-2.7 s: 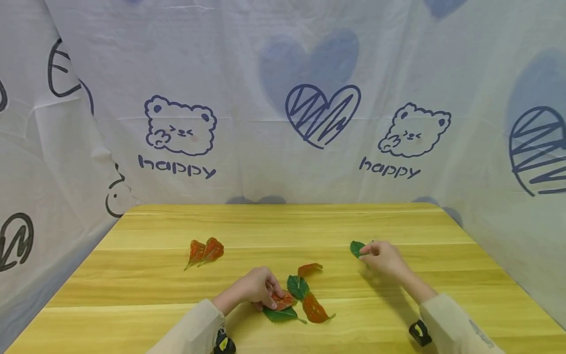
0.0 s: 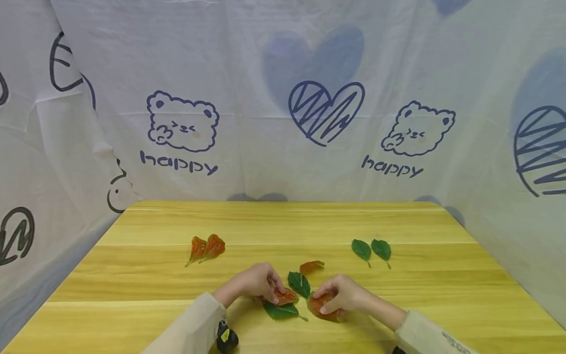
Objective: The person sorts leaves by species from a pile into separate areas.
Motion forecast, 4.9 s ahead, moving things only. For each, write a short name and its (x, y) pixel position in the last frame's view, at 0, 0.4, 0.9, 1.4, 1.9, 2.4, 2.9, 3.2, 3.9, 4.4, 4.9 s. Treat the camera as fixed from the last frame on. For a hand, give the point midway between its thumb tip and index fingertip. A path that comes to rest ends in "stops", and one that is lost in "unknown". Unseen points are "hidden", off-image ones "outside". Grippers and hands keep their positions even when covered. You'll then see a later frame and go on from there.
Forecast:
small curled red leaf: (310, 266) (310, 266) (310, 266) (311, 266) (315, 266) (309, 264) (293, 258) (277, 249) (245, 242) (229, 243) (228, 248)
left hand: (279, 292) (287, 276) (295, 262) (300, 260) (305, 262) (302, 261) (287, 253) (272, 248) (242, 241) (227, 242) (225, 246)

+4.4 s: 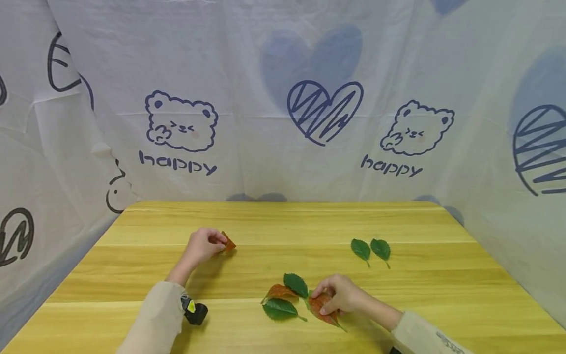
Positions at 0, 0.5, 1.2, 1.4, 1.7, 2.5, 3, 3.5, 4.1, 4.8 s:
left hand: (226, 242) (224, 247) (227, 240) (233, 240) (244, 242) (272, 260) (285, 280) (284, 299) (280, 304) (281, 304)
right hand: (313, 299) (313, 299) (313, 298) (313, 298) (313, 298) (313, 299) (313, 298) (312, 298) (312, 299) (306, 282)

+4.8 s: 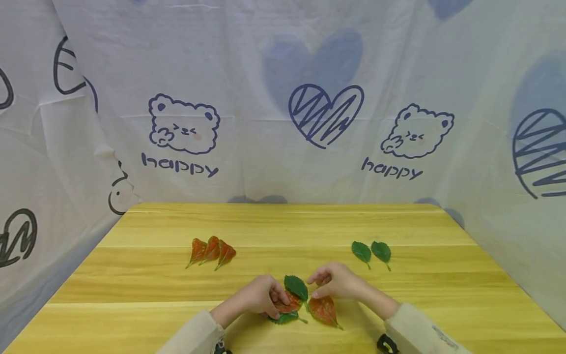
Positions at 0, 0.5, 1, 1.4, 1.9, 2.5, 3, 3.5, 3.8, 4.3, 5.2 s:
serrated green leaf: (296, 287) (295, 286) (294, 287) (293, 286) (296, 276) (306, 264) (320, 255) (343, 247) (362, 243) (385, 238) (400, 252)
right hand: (307, 284) (298, 279) (294, 283) (293, 282) (297, 271) (306, 261) (320, 252) (342, 245) (361, 240) (379, 238) (399, 250)

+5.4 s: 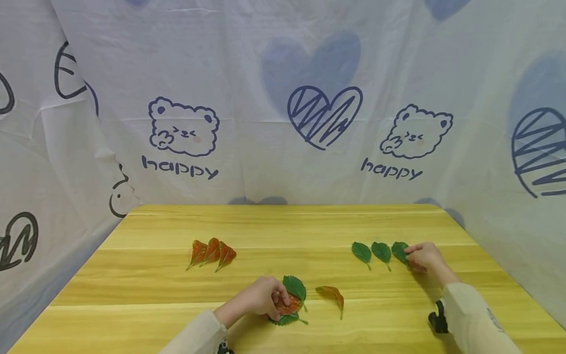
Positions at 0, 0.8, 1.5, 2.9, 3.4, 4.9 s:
left hand: (282, 307) (282, 307) (282, 307) (282, 306) (283, 306) (316, 278)
right hand: (399, 253) (389, 246) (369, 250) (315, 296) (305, 312) (304, 318)

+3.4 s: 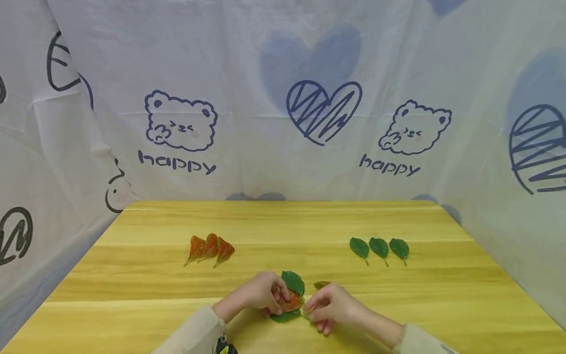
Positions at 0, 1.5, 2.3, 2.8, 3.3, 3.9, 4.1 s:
broad red leaf: (321, 285) (328, 285) (322, 272) (308, 261) (281, 264) (246, 265) (236, 266)
left hand: (282, 302) (315, 274) (316, 257) (305, 250) (281, 251) (247, 250) (237, 249)

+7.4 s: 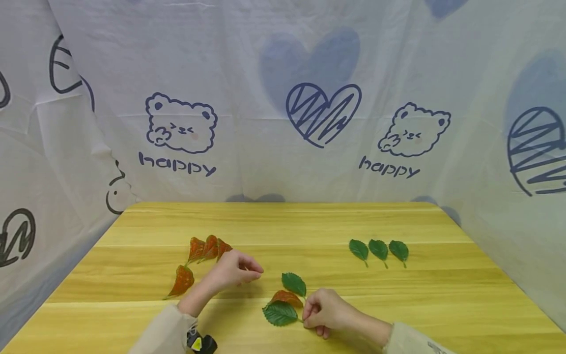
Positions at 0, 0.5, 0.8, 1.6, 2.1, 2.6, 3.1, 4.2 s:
long green leaf: (280, 313) (280, 313) (280, 312) (277, 312) (288, 322) (299, 325) (318, 316) (361, 280)
left hand: (261, 269) (284, 283) (288, 289) (285, 293) stops
right hand: (302, 316) (300, 316) (300, 316) (297, 316) (311, 318) (314, 317) (332, 306) (370, 278)

